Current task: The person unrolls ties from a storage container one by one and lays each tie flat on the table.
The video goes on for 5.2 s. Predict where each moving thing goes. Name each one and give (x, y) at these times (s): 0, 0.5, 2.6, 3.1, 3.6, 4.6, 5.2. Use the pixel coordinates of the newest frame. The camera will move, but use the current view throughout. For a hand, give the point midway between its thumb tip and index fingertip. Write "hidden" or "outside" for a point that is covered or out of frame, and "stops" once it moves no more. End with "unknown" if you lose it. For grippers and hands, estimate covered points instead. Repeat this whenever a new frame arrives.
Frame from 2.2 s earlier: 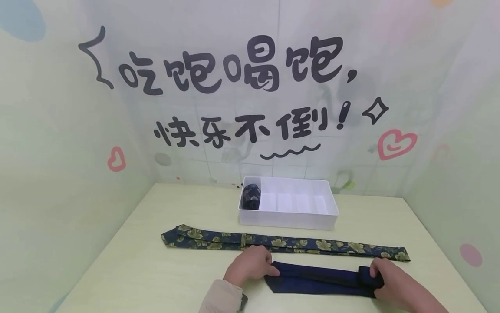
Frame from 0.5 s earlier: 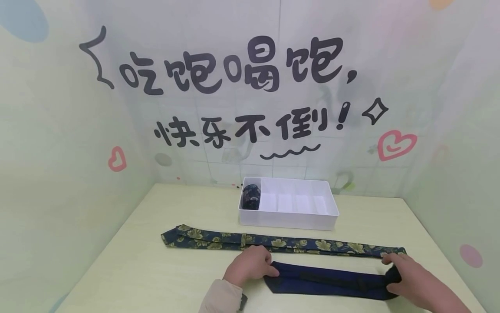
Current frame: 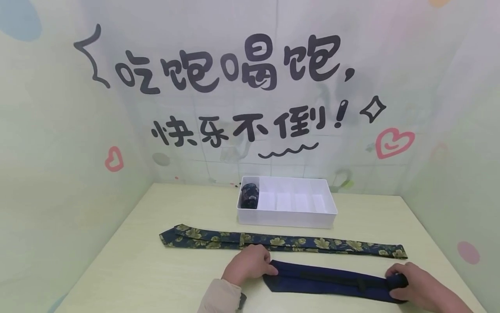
navy blue tie: (334, 282) (335, 283) (337, 281) (337, 277) (293, 275) stops
left hand: (263, 269) (262, 269) (260, 269) (260, 268) (248, 235) (234, 199) (236, 200)

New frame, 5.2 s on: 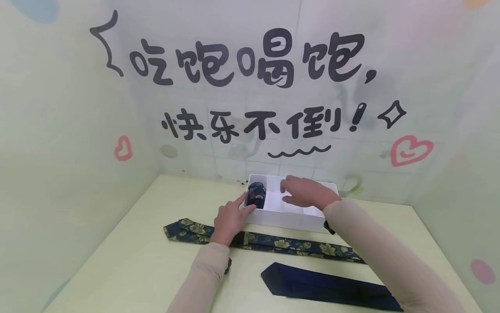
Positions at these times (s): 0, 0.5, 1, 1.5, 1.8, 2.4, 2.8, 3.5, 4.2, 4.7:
dark tie with red and blue flowers: (256, 195) (255, 194) (254, 196) (254, 195) (255, 195) (256, 185) (259, 189) (277, 243) (248, 296) (244, 298)
right hand: (276, 198) (250, 192) (247, 195) (247, 193) (247, 190) (247, 176) (253, 181) (274, 237) (246, 290) (238, 297)

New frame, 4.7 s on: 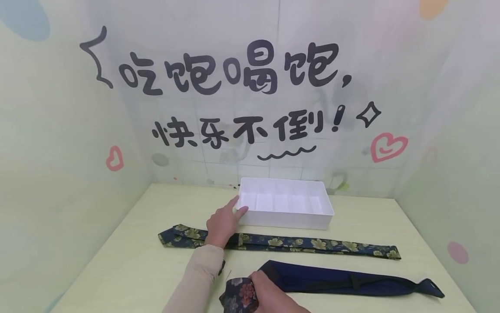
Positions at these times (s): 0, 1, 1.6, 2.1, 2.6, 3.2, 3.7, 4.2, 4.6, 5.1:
dark tie with red and blue flowers: (240, 296) (240, 295) (240, 293) (241, 294) (240, 295) (233, 299) (232, 299) (239, 297) (249, 296) (261, 299)
left hand: (235, 202) (221, 273) (219, 289) (220, 289) (218, 291) stops
right hand: (234, 295) (232, 299) (234, 299) (234, 298) (235, 297) (223, 299) (226, 298) (232, 294) (247, 295) (276, 300)

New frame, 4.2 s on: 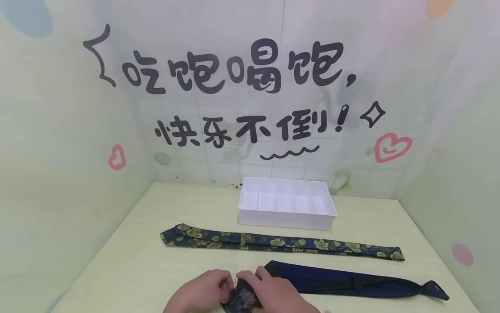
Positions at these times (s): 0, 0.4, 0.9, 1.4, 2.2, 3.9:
dark tie with red and blue flowers: (241, 297) (252, 297) (263, 299) (266, 299) (256, 301) (277, 301)
right hand: (234, 294) (250, 295) (279, 301) (280, 299) unknown

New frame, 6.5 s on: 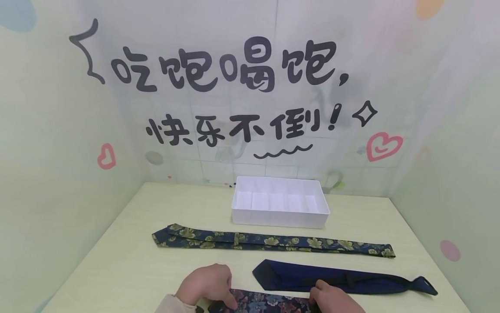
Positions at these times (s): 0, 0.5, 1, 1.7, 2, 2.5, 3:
dark tie with red and blue flowers: (270, 303) (273, 302) (287, 304) (293, 304) (294, 305) (290, 305) (289, 306)

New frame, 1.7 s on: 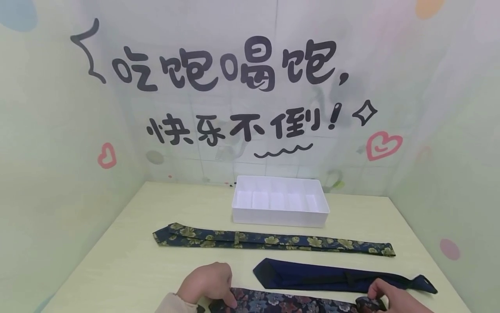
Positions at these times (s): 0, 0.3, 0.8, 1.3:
right hand: (362, 302) (358, 301) (337, 311) (341, 311)

